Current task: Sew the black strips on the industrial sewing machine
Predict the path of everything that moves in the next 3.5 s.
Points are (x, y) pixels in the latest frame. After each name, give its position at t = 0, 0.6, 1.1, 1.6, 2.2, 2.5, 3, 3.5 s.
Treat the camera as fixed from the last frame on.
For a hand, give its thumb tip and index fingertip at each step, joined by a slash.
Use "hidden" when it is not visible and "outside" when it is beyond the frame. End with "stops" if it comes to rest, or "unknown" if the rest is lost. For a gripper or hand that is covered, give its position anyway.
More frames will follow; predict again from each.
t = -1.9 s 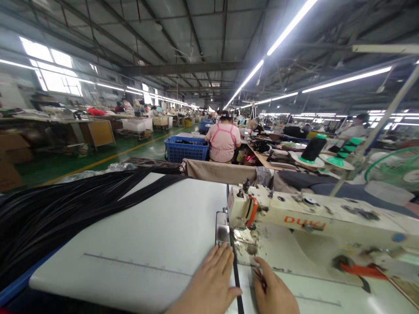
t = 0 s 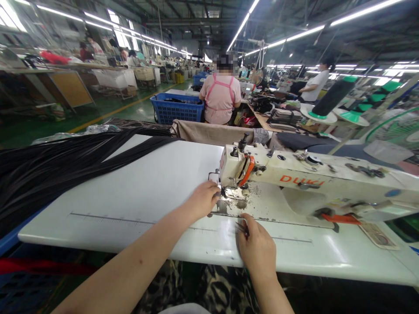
black strip: (220, 185) (219, 161) (197, 164) (193, 175) (195, 201) (188, 218) (143, 242) (217, 243)
small thread snips: (244, 228) (244, 226) (244, 227) (243, 227) (243, 229) (264, 245) hidden hidden
left hand: (217, 196)/(222, 191) (225, 183)/(231, 179) (217, 188)/(218, 188) (214, 195)/(216, 195) (228, 214)/(224, 205) (218, 223)/(225, 207) (223, 228)/(225, 218) (222, 227)/(223, 220)
right hand: (247, 229)/(243, 216) (248, 229)/(243, 216) (249, 230)/(243, 217) (248, 230)/(243, 217) (248, 231)/(243, 218) (256, 236)/(252, 231) (348, 309)/(326, 298) unknown

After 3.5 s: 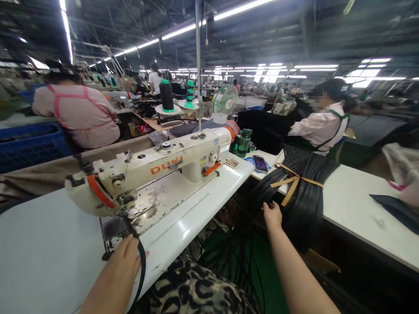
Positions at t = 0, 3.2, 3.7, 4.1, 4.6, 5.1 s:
black strip: (143, 266) (123, 224) (106, 210) (118, 220) (121, 218) (115, 210)
black strip: hidden hidden hidden hidden (163, 222) (157, 229)
left hand: (141, 246)/(139, 240) (133, 242)/(135, 234) (136, 237)/(134, 235) (130, 242)/(135, 233) (138, 239)/(137, 233) (130, 236)/(131, 225)

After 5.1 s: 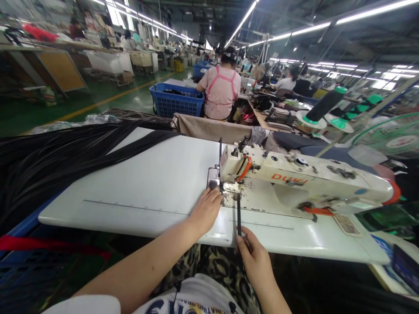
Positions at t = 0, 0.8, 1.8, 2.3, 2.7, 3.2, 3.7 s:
black strip: (221, 179) (219, 170) (220, 162) (221, 155) (204, 154) (186, 165) (171, 175)
black strip: (239, 218) (235, 213) (222, 203) (222, 201) (225, 204) (223, 195) (223, 195)
small thread snips: hidden hidden hidden hidden hidden (213, 212) (197, 199)
left hand: (220, 204)/(223, 197) (212, 185)/(217, 183) (221, 174)/(224, 167) (217, 172)/(219, 173) (210, 164)/(209, 167) (194, 177)/(192, 179) (180, 191)/(179, 192)
right hand: (239, 235)/(237, 229) (235, 230)/(234, 223) (225, 219)/(224, 209) (225, 216)/(224, 206) (231, 213)/(230, 208) (213, 198)/(204, 204) (196, 190)/(191, 198)

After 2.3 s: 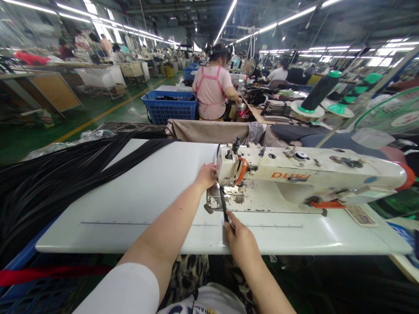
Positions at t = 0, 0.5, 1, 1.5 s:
black strip: (217, 157) (200, 158) (181, 173) (165, 186)
small thread snips: hidden hidden (214, 220) (195, 208)
left hand: (216, 176)/(218, 176) (207, 168)/(206, 171) (191, 185)/(189, 187) (176, 203)/(176, 203)
right hand: (228, 222)/(227, 211) (233, 218)/(232, 213) (211, 205)/(204, 212) (193, 200)/(190, 208)

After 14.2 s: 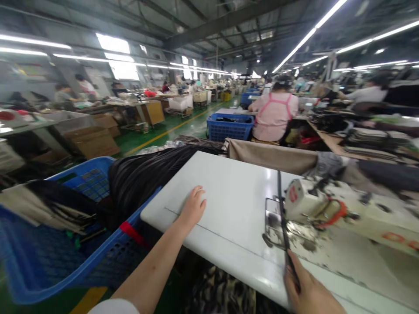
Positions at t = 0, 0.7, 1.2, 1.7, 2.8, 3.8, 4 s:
black strip: (285, 235) (288, 244) (288, 244) (287, 239) (282, 218) (265, 186) (262, 186)
small thread snips: (293, 272) (293, 277) (295, 281) (304, 283) (315, 283) stops
left hand: (204, 199)/(205, 192) (285, 256)/(289, 245) (283, 257)/(289, 245) (285, 258)/(288, 244) (281, 242)/(285, 231) (281, 217)/(283, 211) (278, 219)/(277, 216)
right hand: (290, 270)/(291, 253) (293, 276)/(292, 255) (294, 280)/(293, 257) (303, 280)/(296, 260) (319, 284)/(312, 266) stops

